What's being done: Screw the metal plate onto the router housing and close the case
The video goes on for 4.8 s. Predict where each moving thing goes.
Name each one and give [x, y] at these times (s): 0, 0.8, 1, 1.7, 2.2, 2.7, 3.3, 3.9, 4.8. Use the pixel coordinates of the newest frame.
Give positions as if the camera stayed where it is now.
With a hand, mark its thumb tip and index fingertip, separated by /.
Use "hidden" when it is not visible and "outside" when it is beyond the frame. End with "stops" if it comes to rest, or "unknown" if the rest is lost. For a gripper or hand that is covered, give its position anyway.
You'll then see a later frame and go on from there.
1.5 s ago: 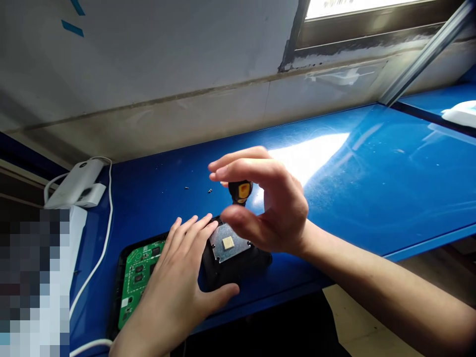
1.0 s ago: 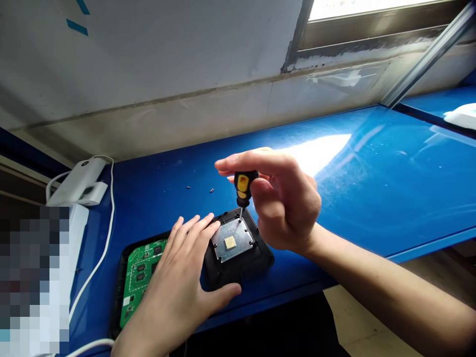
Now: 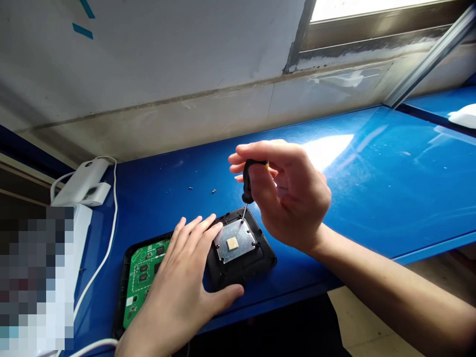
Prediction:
black and yellow screwdriver: [248, 187] [255, 187] [260, 186] [249, 184] [251, 185] [252, 184] [257, 181] [263, 178] [268, 171]
small black screw: [242, 221] [244, 222] [245, 221] [242, 222] [242, 221] [242, 221] [242, 217] [246, 218] [247, 209]
right hand: [252, 170]/[238, 160] [251, 201]/[242, 172] [230, 188]/[245, 170] [255, 171]/[233, 153] [254, 169]/[237, 158] [251, 169]/[233, 152] [268, 161]/[239, 142] [269, 158]/[247, 149] [258, 163]/[263, 130]

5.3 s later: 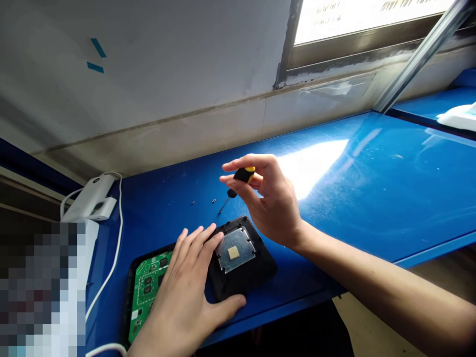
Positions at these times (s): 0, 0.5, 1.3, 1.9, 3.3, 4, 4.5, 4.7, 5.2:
black and yellow screwdriver: [236, 185] [235, 185] [237, 181] [240, 181] [263, 193] [257, 199] [262, 215] [261, 217] [263, 212]
left hand: [232, 285]/[225, 235] [233, 287]/[224, 235] [235, 288]/[224, 234] [242, 249]/[218, 212] [231, 280]/[223, 234] [233, 283]/[222, 235] [238, 282]/[222, 235] stops
right hand: [229, 180]/[235, 168] [228, 183]/[229, 171] [236, 172]/[242, 157] [238, 175]/[246, 158] [247, 183]/[240, 176] [243, 196]/[233, 186] [263, 205]/[238, 207] [231, 231]/[231, 218] [256, 220]/[231, 202]

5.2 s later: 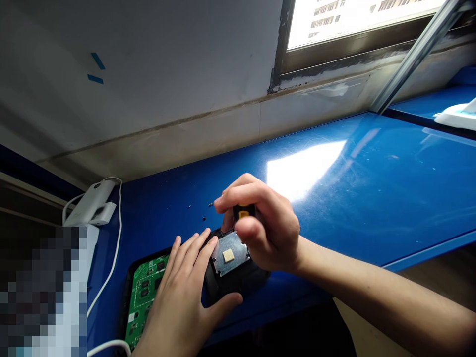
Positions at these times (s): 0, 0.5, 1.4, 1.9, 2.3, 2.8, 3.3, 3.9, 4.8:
black and yellow screwdriver: [244, 217] [239, 220] [234, 214] [236, 212] [237, 211] [239, 218] [239, 217] [239, 216] [240, 209]
right hand: [235, 225]/[216, 208] [235, 221]/[217, 213] [236, 199]/[215, 192] [226, 201]/[214, 197] [217, 219]/[220, 202] [240, 207]/[222, 198] [248, 195]/[228, 192] [246, 196]/[224, 191] [230, 205]/[221, 188]

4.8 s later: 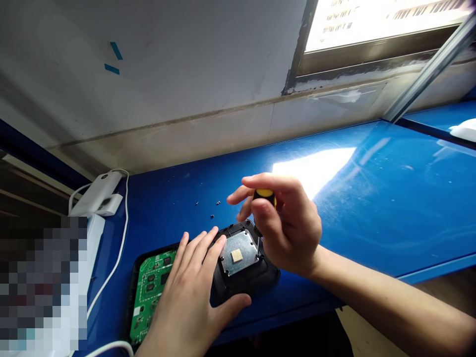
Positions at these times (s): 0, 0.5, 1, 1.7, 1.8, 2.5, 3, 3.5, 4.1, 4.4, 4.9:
black and yellow screwdriver: [264, 209] [265, 213] [265, 211] [266, 219] [267, 221] [268, 215] [263, 219] [262, 215] [259, 218] [260, 215] [260, 214]
right hand: [253, 204]/[245, 186] [242, 208]/[242, 201] [244, 202]/[238, 191] [277, 192]/[248, 190] [272, 205]/[250, 199] [245, 211]/[242, 202] [263, 200]/[246, 197] [269, 191]/[245, 188] [256, 195]/[244, 193] [264, 198]/[244, 189] [271, 190]/[246, 188]

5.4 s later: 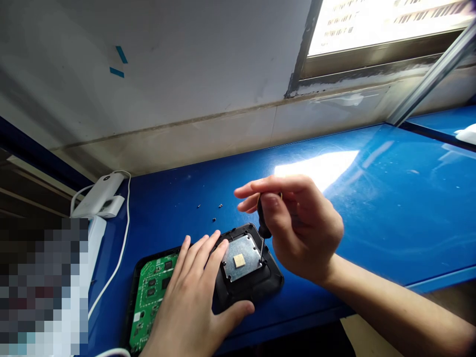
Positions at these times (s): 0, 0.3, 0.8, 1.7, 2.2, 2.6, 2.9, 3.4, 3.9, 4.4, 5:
black and yellow screwdriver: [265, 221] [270, 220] [268, 222] [257, 200] [252, 201] [259, 199] [253, 219] [243, 229] [213, 233] [190, 243] [174, 264]
small black screw: [260, 261] [260, 261] [261, 261] [231, 229] [225, 228] [221, 229] [218, 230] [213, 232] stops
left hand: [244, 298]/[228, 242] [245, 298]/[229, 242] [246, 298]/[228, 242] [243, 296]/[230, 244] [247, 277]/[229, 229] [238, 269]/[219, 228] [241, 292]/[220, 239] [232, 297]/[222, 243] [239, 303]/[223, 246] [253, 311]/[229, 245] [249, 305]/[230, 265]
right hand: [265, 198]/[252, 192] [247, 218]/[248, 211] [240, 219]/[253, 212] [275, 182]/[264, 173] [264, 187]/[254, 180] [265, 187]/[261, 179] [247, 211]/[249, 199] [237, 226]/[240, 213] [211, 223]/[197, 213] [212, 216]/[182, 219] [203, 251]/[153, 247]

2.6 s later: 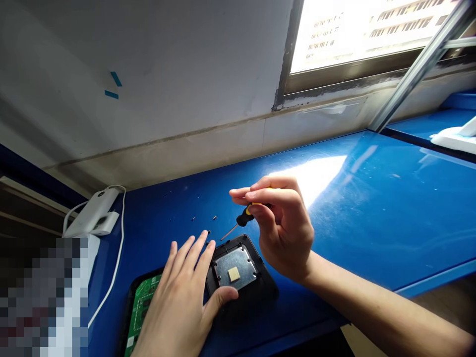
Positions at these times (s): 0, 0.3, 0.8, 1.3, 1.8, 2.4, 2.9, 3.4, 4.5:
black and yellow screwdriver: [245, 216] [239, 236] [230, 246] [200, 253] [180, 263] [164, 286] [169, 282] [157, 300] [163, 290]
left hand: [232, 283]/[213, 241] [236, 307]/[215, 253] [229, 312]/[217, 256] [235, 319]/[218, 259] [249, 326]/[224, 257] [245, 320]/[226, 279] [251, 329]/[224, 269] [241, 324]/[223, 265] [237, 317]/[223, 269]
right hand: [251, 203]/[245, 198] [234, 228]/[235, 217] [225, 244]/[226, 231] [200, 242]/[185, 234] [200, 235]/[171, 240] [193, 270]/[143, 271] [194, 262]/[155, 260] [171, 284]/[137, 280] [169, 268]/[150, 270]

